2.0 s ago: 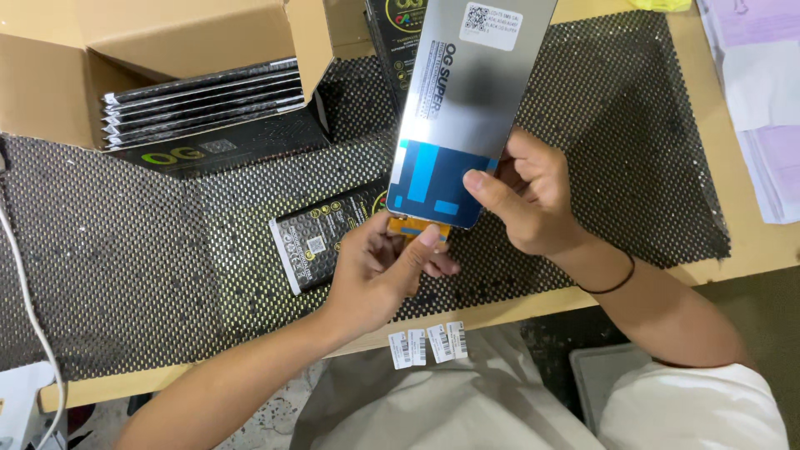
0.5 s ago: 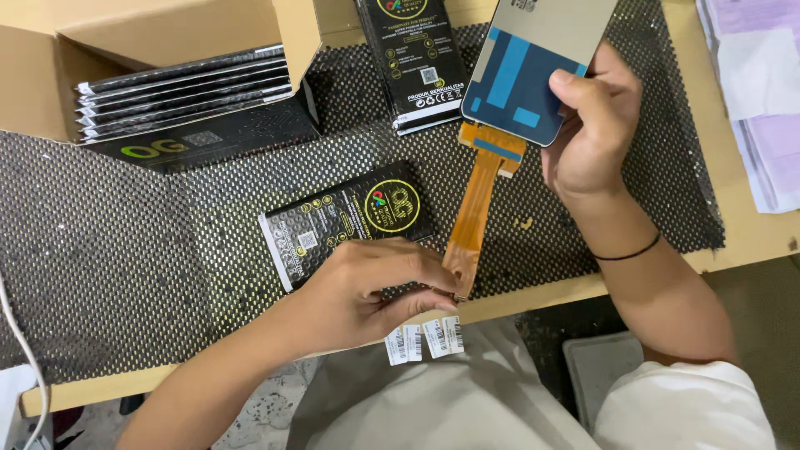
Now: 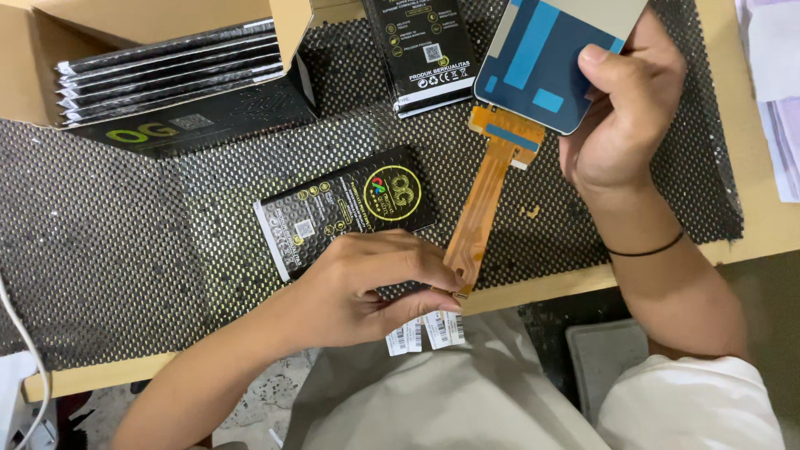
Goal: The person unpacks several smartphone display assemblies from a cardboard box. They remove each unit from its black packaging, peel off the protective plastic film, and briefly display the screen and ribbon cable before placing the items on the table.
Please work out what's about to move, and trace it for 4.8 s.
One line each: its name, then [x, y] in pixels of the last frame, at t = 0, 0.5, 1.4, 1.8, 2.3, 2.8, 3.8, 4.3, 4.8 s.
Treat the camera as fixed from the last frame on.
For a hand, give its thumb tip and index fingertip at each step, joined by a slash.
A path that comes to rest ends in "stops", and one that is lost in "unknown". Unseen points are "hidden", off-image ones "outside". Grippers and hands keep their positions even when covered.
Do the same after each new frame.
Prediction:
phone display with orange ribbon cable: [569, 13] outside [447, 93] [445, 106] [394, 171] [380, 103] [400, 70] outside [392, 61]
clear printed protective film: hidden hidden hidden hidden hidden hidden [388, 152] [405, 149] [466, 203]
left hand: [456, 317]/[455, 294] [454, 316]/[455, 292] [444, 235]/[440, 288] [442, 248]/[453, 240] [426, 232]/[429, 232] [309, 159]/[324, 120] [383, 181]/[361, 116] [317, 149]/[252, 61] [344, 224]/[306, 62]
right hand: [592, 57]/[578, 15] [597, 50]/[584, 12] [480, 178]/[451, 156] [478, 200]/[456, 181] [431, 177]/[449, 213] [431, 173]/[446, 71] [410, 220]/[405, 218] [531, 142]/[539, 134] [604, 150]/[616, 124]

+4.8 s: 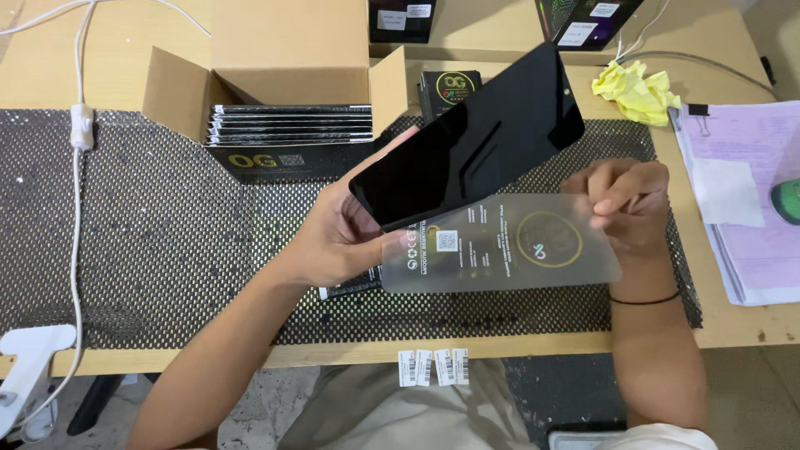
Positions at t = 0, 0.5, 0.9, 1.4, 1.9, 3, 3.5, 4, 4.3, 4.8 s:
phone display with orange ribbon cable: [469, 144] [474, 171] [468, 179] [462, 168] [453, 132] [453, 224] [457, 218] [443, 228] [442, 230] [469, 186]
clear printed protective film: [498, 243] [485, 259] [459, 265] [451, 255] [463, 225] [466, 204] [462, 191] [447, 198] [444, 201] [472, 184]
left hand: [414, 239]/[412, 135] [411, 252]/[423, 158] [393, 250]/[416, 158] [389, 239]/[406, 151] [391, 220]/[391, 127] [407, 220]/[438, 190] [392, 183]/[415, 180] [390, 167]/[413, 169] [385, 172]/[395, 174] [405, 182]/[424, 186]
right hand: [592, 224]/[600, 207] [577, 231]/[580, 220] [551, 242]/[560, 236] [549, 241]/[553, 231] [557, 202]/[564, 188] [537, 163]/[534, 167] [556, 159]/[554, 165] [544, 180]/[549, 179] [543, 184]/[547, 181] [557, 166]/[562, 165]

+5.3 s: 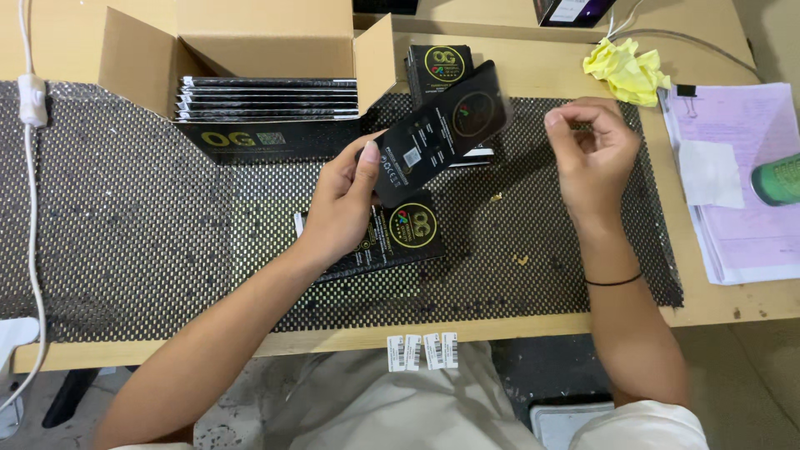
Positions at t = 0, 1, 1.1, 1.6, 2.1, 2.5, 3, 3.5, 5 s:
phone display with orange ribbon cable: [435, 135] [447, 141] [448, 142] [443, 151] [475, 199] [462, 166] [414, 162] [426, 139] [464, 186]
clear printed protective film: [438, 135] [448, 142] [449, 143] [445, 151] hidden hidden hidden hidden hidden
white barcode sticker: [450, 350] [450, 350] [450, 350] [450, 350] [450, 350] [450, 350] [447, 348] [498, 236] [470, 177]
left hand: [370, 151]/[396, 135] [396, 177]/[418, 141] [397, 178]/[417, 142] [377, 153]/[407, 131] [415, 188]/[449, 196] [429, 216]/[441, 193] [420, 198]/[407, 146] [424, 200]/[419, 152] [438, 239]/[448, 199]
right hand: [547, 118]/[550, 117] [472, 173]/[457, 136] [483, 163]/[471, 123] [498, 157]/[492, 121] [511, 169]/[519, 168] [529, 142]/[536, 113] [445, 351]/[446, 324] [481, 236]/[506, 253] [428, 192]/[489, 109]

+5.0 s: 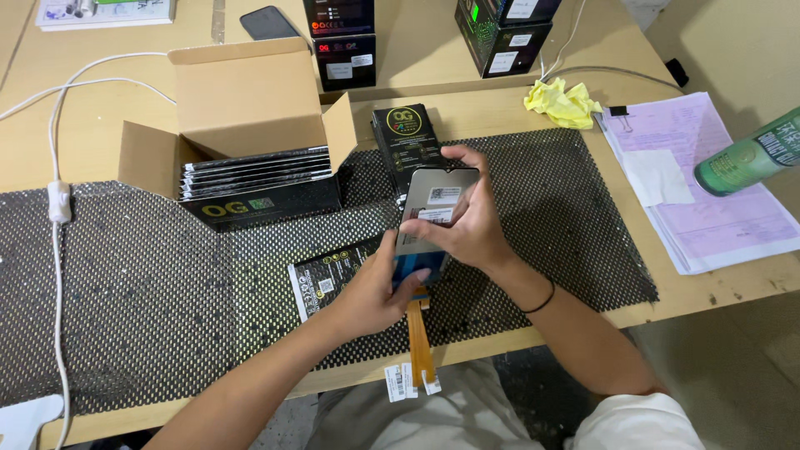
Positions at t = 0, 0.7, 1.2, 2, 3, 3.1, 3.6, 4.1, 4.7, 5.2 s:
phone display with orange ribbon cable: [431, 225] [493, 132] [467, 144] hidden hidden hidden hidden hidden hidden hidden
black OG packaging sleeve: [338, 275] [372, 270] [365, 227] [356, 220] [258, 148] stops
black OG packaging sleeve: [408, 143] [408, 143] [408, 143] [408, 143] [408, 143] [408, 143] [408, 143] [442, 140] [335, 204] [383, 216]
white barcode sticker: [434, 216] [509, 110] [485, 127] hidden hidden hidden hidden hidden hidden hidden
left hand: [418, 274]/[421, 238] [407, 318]/[379, 228] [408, 256]/[365, 176] [399, 246]/[357, 170] [245, 160]/[256, 146] [259, 167]/[264, 146] [341, 196]/[338, 193] [393, 258]/[389, 236] [387, 266]/[332, 164] [382, 246]/[366, 174]
right hand: [401, 234]/[440, 160] [520, 115]/[547, 90] [501, 133]/[540, 109] [401, 215]/[407, 189] [443, 172]/[434, 169] [441, 175]/[432, 172] [433, 175]/[446, 156] [453, 164]/[465, 144] [365, 282]/[371, 252] [436, 183]/[424, 185]

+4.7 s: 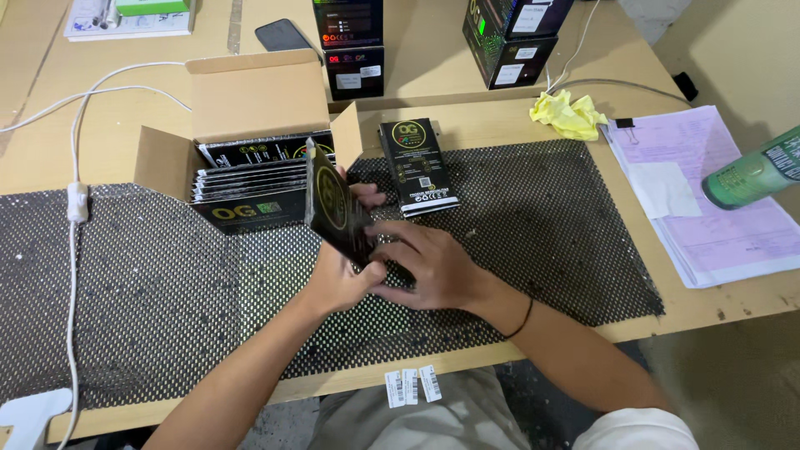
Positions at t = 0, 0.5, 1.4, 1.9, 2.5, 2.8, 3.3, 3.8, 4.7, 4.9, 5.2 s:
black OG packaging sleeve: [338, 206] [388, 220] [375, 222] [376, 258] [367, 242] stops
phone display with orange ribbon cable: hidden hidden [453, 175] [516, 164] [394, 174] [387, 161] [408, 155] [410, 156] [402, 163] [411, 157] [445, 138]
left hand: [389, 270]/[339, 170] [386, 251]/[372, 180] [400, 263]/[366, 173] [409, 303]/[393, 221] [372, 225]/[377, 198] [374, 227]/[368, 188] [408, 249]/[415, 257] [385, 250]/[399, 274] [409, 255]/[403, 239] [405, 246]/[413, 239] [414, 254]/[428, 247]
right hand: [368, 285]/[375, 256] [440, 190]/[429, 191] [479, 149]/[470, 168] [573, 116]/[550, 114] [435, 206]/[420, 208] [412, 233]/[408, 227] [435, 222]/[424, 218] [437, 225]/[423, 222] [422, 235]/[411, 227] [427, 224]/[418, 218] [457, 197]/[447, 196]

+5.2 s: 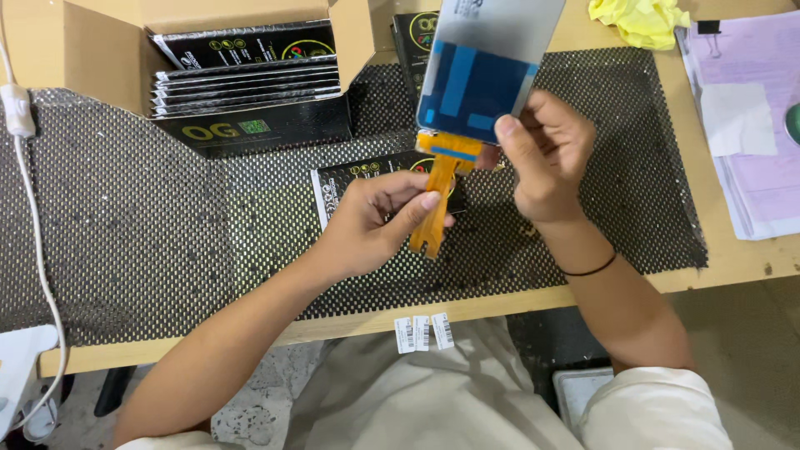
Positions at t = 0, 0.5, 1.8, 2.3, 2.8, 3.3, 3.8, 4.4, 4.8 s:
phone display with orange ribbon cable: [496, 27] [522, 23] [517, 37] [505, 47] [504, 42] [507, 39] [494, 30] [438, 54] [424, 68]
left hand: [440, 194]/[457, 185] [447, 246]/[454, 201] [455, 251]/[461, 248] [458, 293]/[463, 273] [459, 299]/[462, 272] [459, 291]/[460, 272] [456, 301]/[458, 286] [453, 242]/[439, 211] [412, 211]/[420, 269]
right hand: [502, 118]/[486, 116] [533, 87]/[527, 105] [536, 87]/[523, 106] [529, 96]/[504, 91] [527, 97]/[502, 95] [528, 97]/[501, 89] [519, 113]/[515, 143] [470, 145]/[448, 135] [465, 184]/[453, 193]

